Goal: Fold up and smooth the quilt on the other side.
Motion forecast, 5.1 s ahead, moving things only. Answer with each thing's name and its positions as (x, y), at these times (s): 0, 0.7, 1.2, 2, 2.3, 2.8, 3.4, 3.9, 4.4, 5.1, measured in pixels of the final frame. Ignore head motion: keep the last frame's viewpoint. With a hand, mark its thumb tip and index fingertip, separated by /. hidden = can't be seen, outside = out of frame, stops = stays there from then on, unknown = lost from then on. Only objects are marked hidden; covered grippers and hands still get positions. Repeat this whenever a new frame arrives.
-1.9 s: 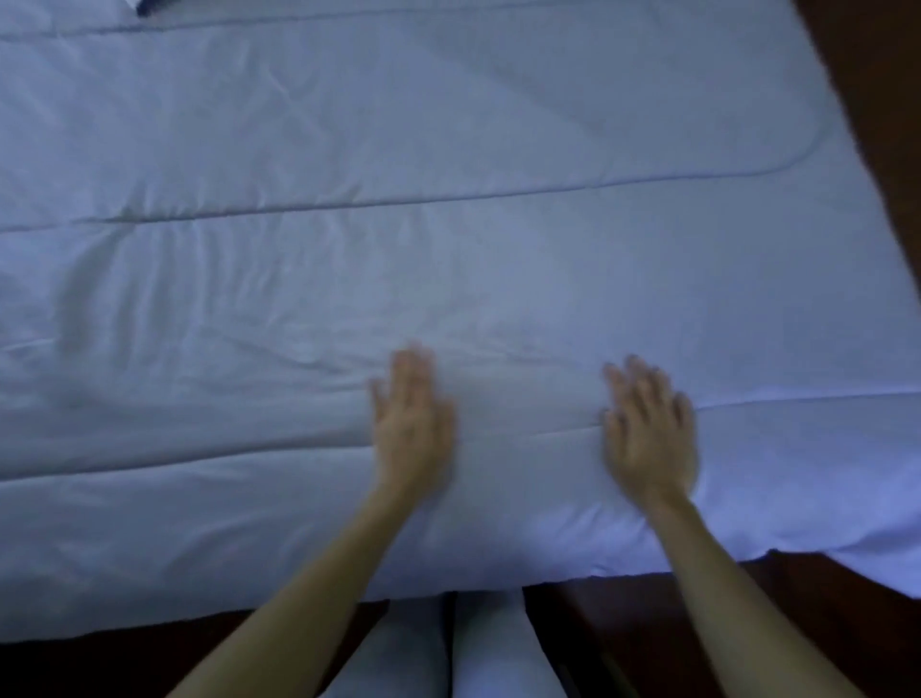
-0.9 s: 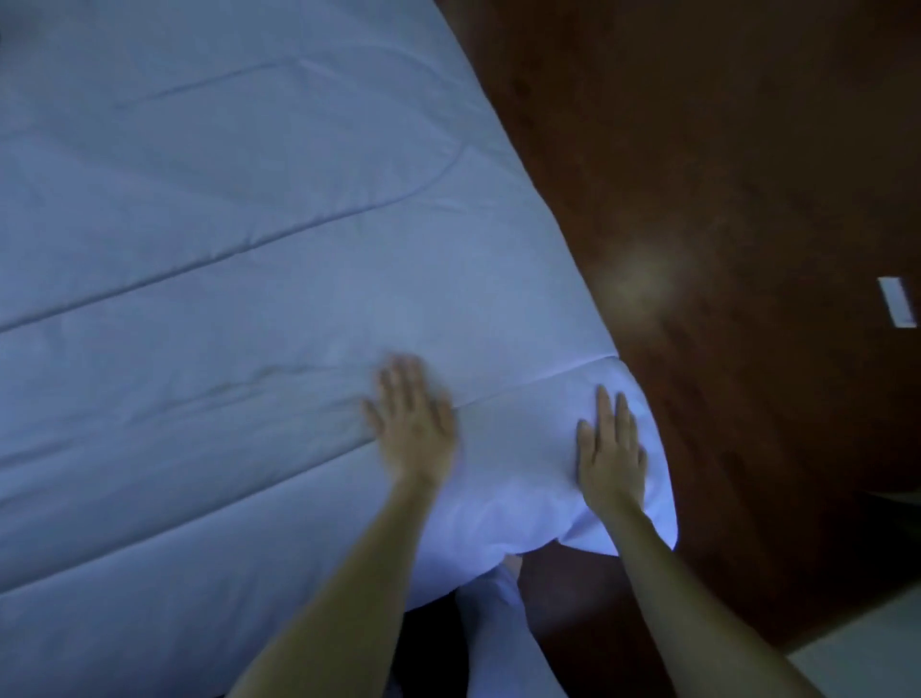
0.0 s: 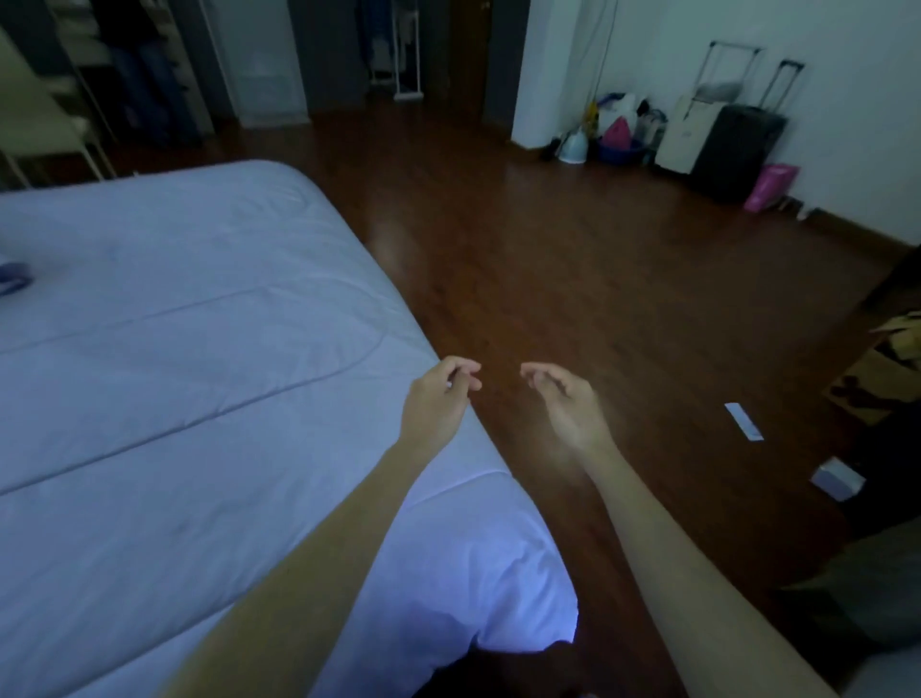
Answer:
left hand: (466, 372)/(485, 370) (704, 181)/(738, 174) (557, 107)/(579, 97) (401, 64)/(415, 55) (340, 131)/(336, 123) (264, 244)/(245, 255) (396, 392)/(415, 429) (271, 233)/(253, 243) (271, 237)/(253, 245) (316, 222)/(300, 239)
right hand: (538, 377)/(518, 371) (778, 184)/(761, 195) (614, 100)/(605, 108) (426, 26)/(424, 32) (349, 65)/(354, 69) (280, 177)/(285, 177) (318, 286)/(299, 295) (273, 181)/(264, 180) (227, 213)/(211, 216) (298, 173)/(297, 176)

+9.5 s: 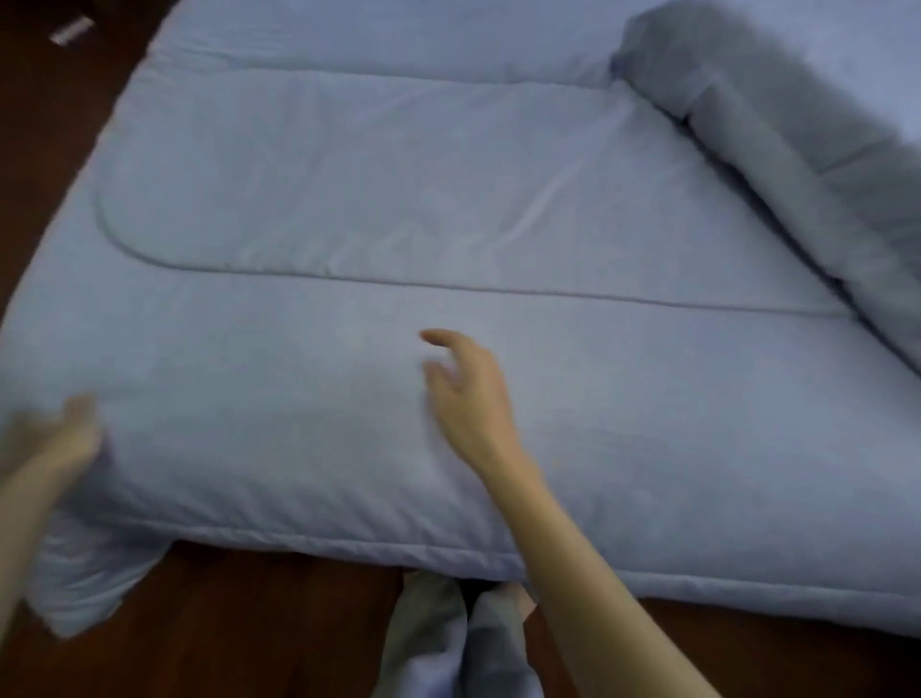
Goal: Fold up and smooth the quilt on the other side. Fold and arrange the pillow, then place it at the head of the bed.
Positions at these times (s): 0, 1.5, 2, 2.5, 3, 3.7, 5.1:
lavender pillow: (813, 130) (813, 130) (813, 130) (813, 130) (813, 130) (778, 194) (785, 335)
left hand: (148, 369)/(75, 385) outside/(891, 433) outside/(912, 452) outside outside outside outside
right hand: (419, 377)/(411, 345) outside outside outside outside outside outside

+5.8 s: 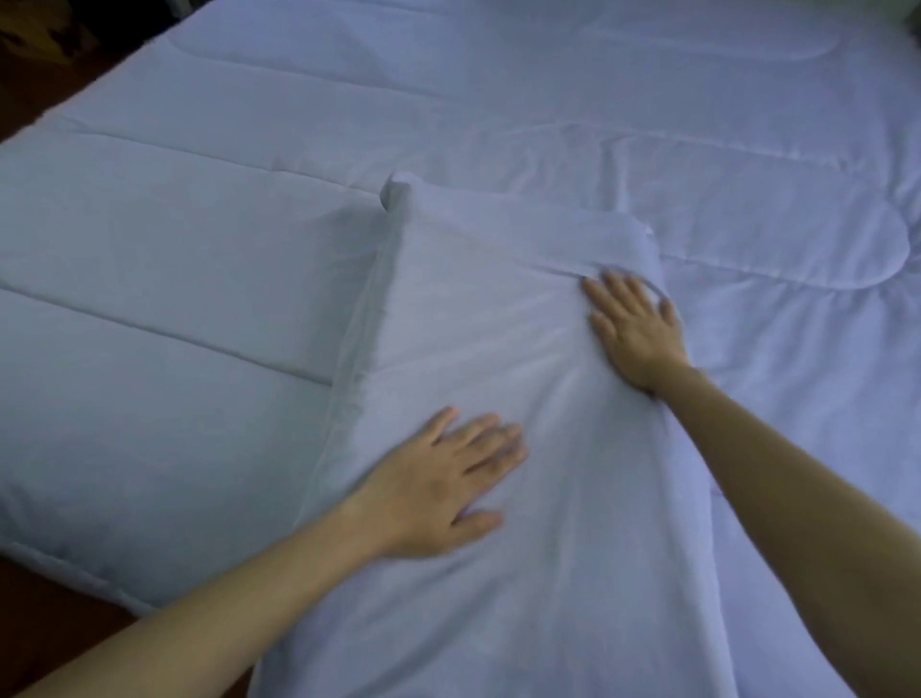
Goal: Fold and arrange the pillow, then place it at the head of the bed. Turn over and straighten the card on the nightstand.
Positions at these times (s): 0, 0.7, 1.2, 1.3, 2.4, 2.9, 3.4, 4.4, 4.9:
lavender pillow: (511, 446) (521, 435) (511, 454) (509, 455) outside outside outside hidden hidden
left hand: (496, 488)/(512, 424) (461, 216)/(444, 188) (375, 343)/(399, 355) (367, 376)/(400, 392) outside unknown
right hand: (600, 310)/(599, 277) (588, 238)/(605, 217) (670, 405)/(647, 403) (678, 436)/(648, 431) unknown

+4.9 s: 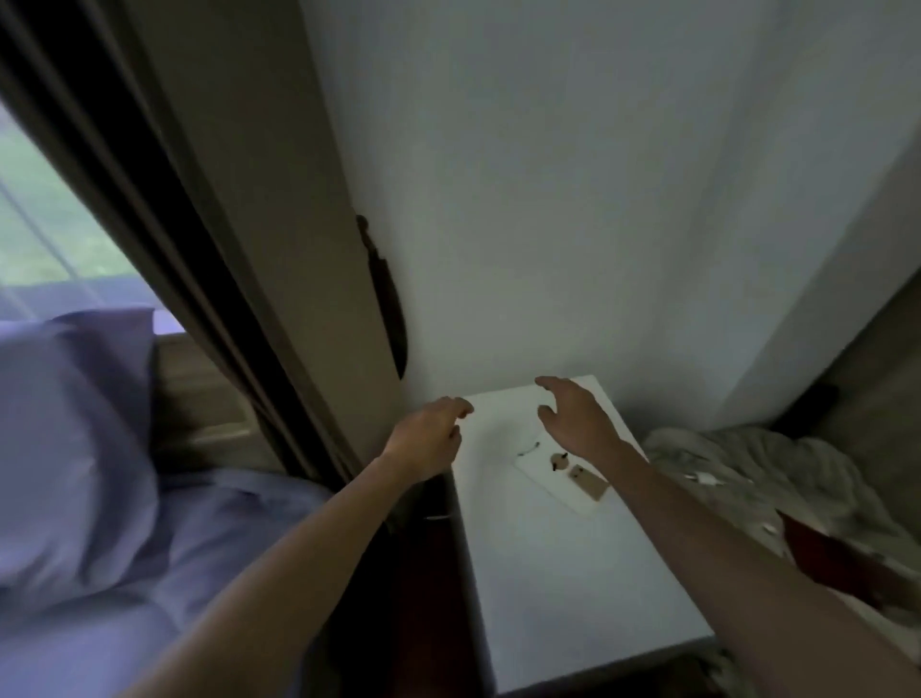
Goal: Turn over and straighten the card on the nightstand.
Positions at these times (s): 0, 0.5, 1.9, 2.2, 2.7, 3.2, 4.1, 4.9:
white cartoon card with stand: (568, 466) (572, 461) (523, 143) (535, 128) (550, 131) (582, 127) (556, 241) (553, 337)
left hand: (452, 425)/(468, 404) (562, 489)/(544, 474) (463, 182)/(448, 144) (464, 164)/(446, 124) (470, 168)/(456, 127) (542, 177)/(539, 131) (519, 249)/(481, 173) (521, 365)/(483, 305)
right hand: (543, 407)/(538, 378) (588, 466)/(592, 456) (532, 182)/(532, 121) (510, 246)/(507, 148) (530, 225)/(523, 162) (568, 80)/(554, 76) (593, 177)/(575, 149) (568, 346)/(577, 278)

